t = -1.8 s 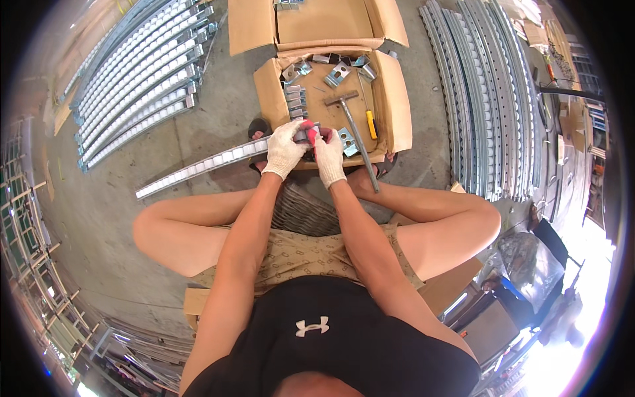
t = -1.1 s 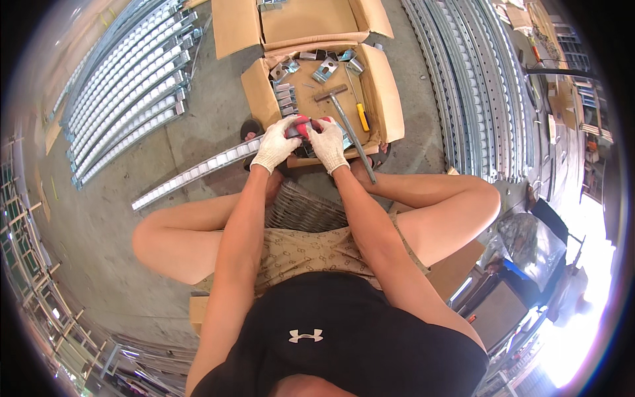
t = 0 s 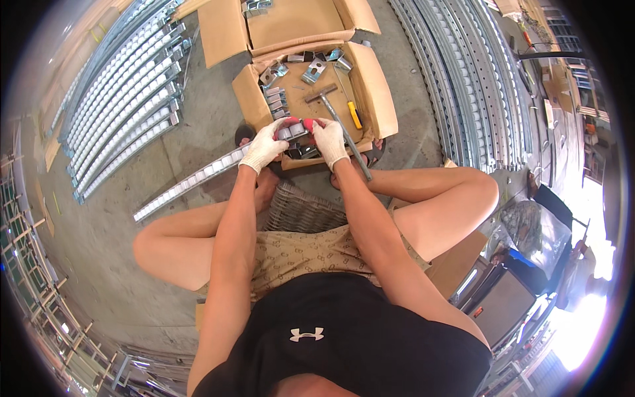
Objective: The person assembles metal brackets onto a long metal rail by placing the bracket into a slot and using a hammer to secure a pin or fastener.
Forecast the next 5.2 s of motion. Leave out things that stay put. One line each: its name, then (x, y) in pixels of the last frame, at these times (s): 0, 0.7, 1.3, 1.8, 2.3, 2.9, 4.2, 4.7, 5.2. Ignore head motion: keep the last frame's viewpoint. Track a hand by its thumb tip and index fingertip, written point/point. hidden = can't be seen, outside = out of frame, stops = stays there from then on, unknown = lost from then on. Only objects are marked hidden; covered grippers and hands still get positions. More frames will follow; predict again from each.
metal roller rail: (216, 167) (219, 167) (213, 175) (213, 175) (219, 176) (221, 183) (196, 168) (196, 172) (82, 76)
metal end bracket: (314, 70) (322, 86) (329, 100) (311, 134) (301, 135) (309, 139) (283, 98) (275, 111) (72, 22)
metal-handled hammer: (342, 127) (342, 127) (342, 127) (342, 127) (342, 127) (342, 127) (350, 105) (309, 127) (320, 134)
left hand: (285, 147)/(293, 125) (286, 141)/(281, 117) (288, 137)/(283, 114) (300, 151)/(291, 122) (300, 157)/(287, 126) (309, 159)/(293, 126) (246, 135)/(237, 121) (248, 144)/(243, 128) (103, 83)/(75, 82)
right hand: (306, 123)/(305, 124) (292, 84)/(300, 65) (323, 103)/(320, 107) (323, 121)/(323, 126) (300, 130)/(311, 128) (317, 124)/(316, 126) (346, 129)/(344, 119) (322, 139)/(322, 134) (310, 134)/(319, 124)

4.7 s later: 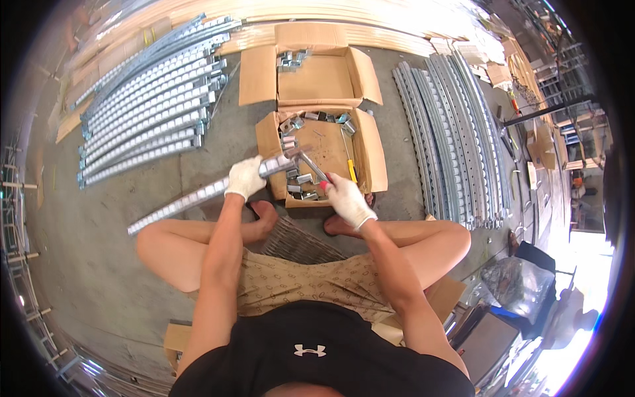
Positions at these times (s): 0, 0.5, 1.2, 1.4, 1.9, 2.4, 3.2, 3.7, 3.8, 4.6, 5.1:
metal roller rail: (210, 191) (165, 58) (235, 182) (247, 203) (240, 181) (247, 178) (234, 177) (245, 176) (243, 179) (238, 190) (234, 189)
metal end bracket: (291, 156) (181, 11) (113, 178) (150, 212) (143, 195) (150, 191) (160, 205) (182, 197) (181, 199) (153, 201) (146, 200)
metal-handled hammer: (317, 173) (324, 183) (331, 196) stops
metal end bracket: hidden hidden hidden hidden (298, 68) (336, 92) (343, 164) (331, 160) (327, 160) (329, 173) (331, 174)
left hand: (261, 179)/(260, 165) (180, 73)/(156, 59) (137, 164)/(138, 167) (172, 198)/(175, 200) (255, 161)/(252, 173) (258, 158)/(252, 171) (315, 167)/(312, 141) (317, 172)/(311, 149) (316, 175)/(311, 149) (327, 191)/(319, 165) (329, 191)/(326, 157)
right hand: (326, 185)/(326, 182) (315, 182)/(324, 176) (336, 162)/(338, 171) (334, 155)/(344, 161) (293, 72)/(297, 75) (326, 89)/(336, 95) (347, 157)/(345, 157) (337, 150)/(334, 152) (335, 151)/(331, 152) (336, 165)/(337, 165) (339, 167)/(337, 155)

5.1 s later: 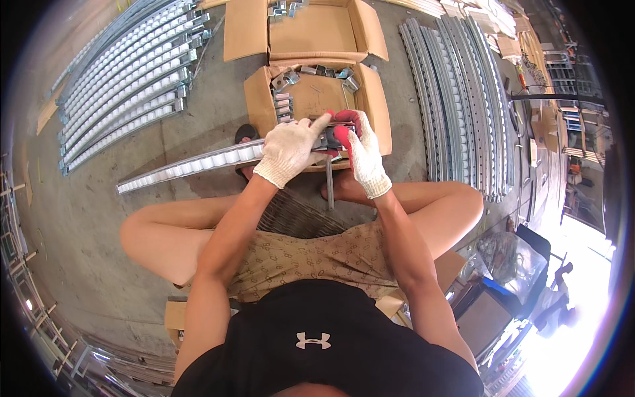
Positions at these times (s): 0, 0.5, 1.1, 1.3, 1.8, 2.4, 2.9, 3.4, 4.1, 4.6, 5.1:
metal roller rail: (218, 160) (221, 154) (219, 144) (216, 142) (209, 142) (198, 148) (205, 142) (202, 143) (195, 149) stops
metal end bracket: (121, 189) (122, 189) (120, 190) (117, 189) (113, 194) (111, 198) (114, 196) stops
metal-handled hammer: (329, 164) (329, 164) (359, 147) (420, 150) (420, 146) (384, 138) (372, 142) (356, 143) (372, 145) (361, 160) (359, 152)
metal end bracket: (330, 138) (330, 132) (327, 111) (324, 109) (319, 106) (307, 108) (304, 105) (297, 104) (291, 105) (286, 112) (293, 107)
left hand: (327, 156)/(323, 117) (332, 145)/(328, 111) (324, 129)/(312, 104) (322, 128)/(309, 102) (317, 126)/(305, 99) (301, 125)/(293, 99) (300, 122)/(288, 100) (293, 122)/(278, 101) (290, 126)/(272, 103) (291, 129)/(273, 106) (282, 128)/(273, 103)
right hand: (341, 130)/(338, 116) (337, 115)/(341, 99) (353, 143)/(354, 144) (396, 153)/(398, 142) (399, 165)/(418, 136) (375, 164)/(384, 133) (354, 162)/(364, 135) (349, 160)/(358, 138) (361, 160)/(367, 135) (351, 175)/(361, 145) (356, 157)/(352, 139)

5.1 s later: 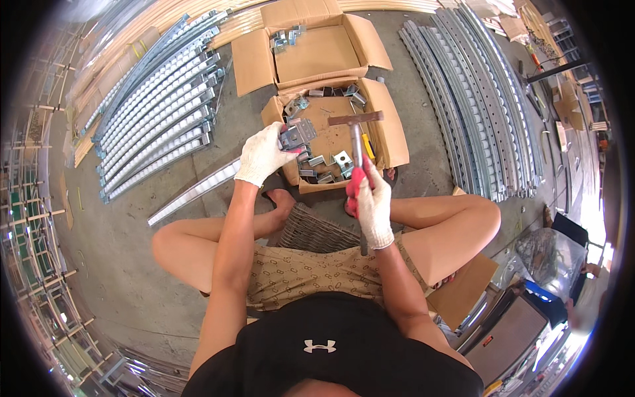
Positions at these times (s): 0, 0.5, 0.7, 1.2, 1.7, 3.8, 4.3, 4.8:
metal roller rail: (218, 179) (212, 186) (212, 184) (221, 183) (223, 179) (214, 182) (92, 163) (156, 153)
metal end bracket: (153, 220) (161, 221) (162, 220) (157, 221) (161, 219) (144, 216) (137, 231) (317, 154)
metal-handled hammer: (358, 167) (348, 175) (332, 179) (329, 178) (360, 169) (328, 178) (335, 137) (334, 140)
metal end bracket: (302, 133) (292, 142) (291, 142) (294, 147) (289, 139) (295, 150) (154, 157) (51, 177)
left hand: (294, 153)/(283, 131) (280, 163)/(278, 135) (280, 164)/(279, 134) (250, 185)/(241, 163) (243, 176)/(238, 157) (245, 180)/(243, 163) (77, 108)/(61, 113) (102, 147)/(110, 145)
right hand: (360, 172)/(358, 155) (348, 173)/(343, 161) (333, 178)/(327, 171) (327, 170)/(318, 169) (359, 170)/(352, 166) (330, 182)/(322, 177) (325, 141)/(336, 120) (324, 125)/(321, 145)

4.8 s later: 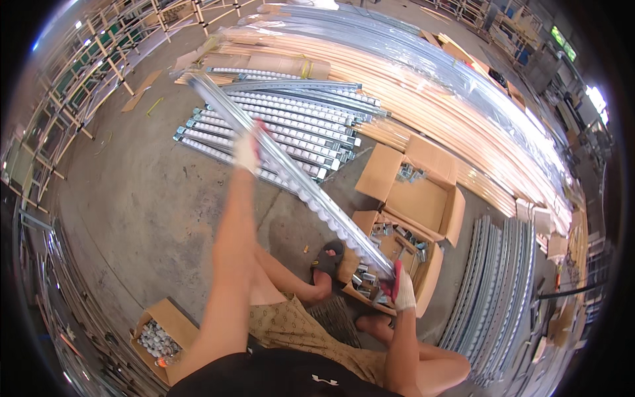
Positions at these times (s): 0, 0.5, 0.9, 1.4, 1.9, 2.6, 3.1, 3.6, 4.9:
metal roller rail: (288, 174) (305, 135) hidden hidden hidden hidden hidden hidden hidden
metal end bracket: (390, 278) (391, 181) hidden hidden hidden hidden hidden hidden hidden
metal end bracket: (197, 79) (219, 94) hidden hidden hidden hidden hidden hidden hidden
metal roller rail: hidden hidden hidden (473, 287) (465, 292) (431, 246) (322, 234) (286, 222) (302, 230)
left hand: (255, 120)/(259, 124) (288, 128)/(290, 130) (321, 196)/(321, 196) (334, 243)/(334, 241) (323, 248)/(323, 242) (389, 199)/(397, 205) (281, 204)/(289, 208) (307, 215)/(299, 217) (275, 235)/(287, 222)
right hand: (398, 260)/(384, 271) (403, 179)/(390, 188) (381, 236)/(375, 240) (463, 312)/(464, 314) (448, 325)/(459, 330) (444, 274)/(441, 273) (362, 263)/(369, 247) (404, 286)/(411, 279) (401, 290)/(405, 290)

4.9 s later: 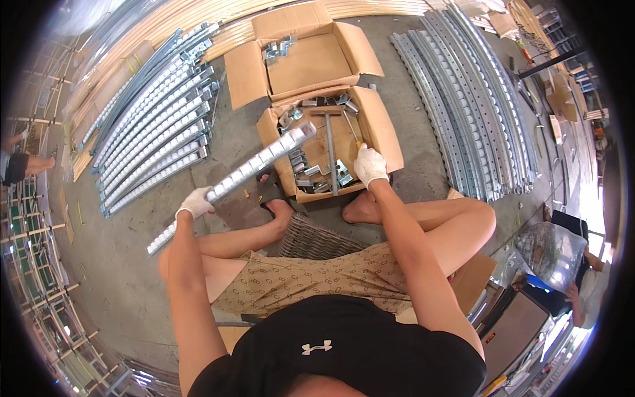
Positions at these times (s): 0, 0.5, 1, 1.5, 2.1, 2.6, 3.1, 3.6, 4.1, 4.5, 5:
metal roller rail: (230, 183) (239, 194) (238, 194) (238, 195) (240, 194) (239, 193) (235, 194) (238, 192) (245, 193) stops
yellow-handled screwdriver: (358, 143) (367, 136) (331, 137) (321, 134) (325, 136) (327, 132) (372, 158) (364, 158) (356, 158) (350, 158) (350, 158)
small white roller: (308, 130) (309, 146) (311, 147) (312, 147) (312, 148) (310, 148) (290, 129) (178, 174) (238, 322) hidden hidden
left hand: (210, 211)/(211, 191) (251, 196)/(239, 169) (309, 161)/(293, 146) (313, 158)/(300, 147) (311, 157)/(299, 149) (308, 155)/(298, 146) (280, 126)/(284, 129) (179, 185)/(176, 171) (241, 323)/(239, 322) (245, 360)/(240, 363) (181, 205)/(168, 186)
right hand: (361, 154)/(365, 151) (370, 142)/(375, 141) (332, 136)/(341, 133) (327, 129)/(330, 126) (327, 130)/(331, 127) (335, 127)/(337, 123) (368, 162)/(375, 154) (317, 141)/(318, 139) (344, 135)/(341, 132) (337, 142)/(334, 141) (318, 124)/(318, 125)

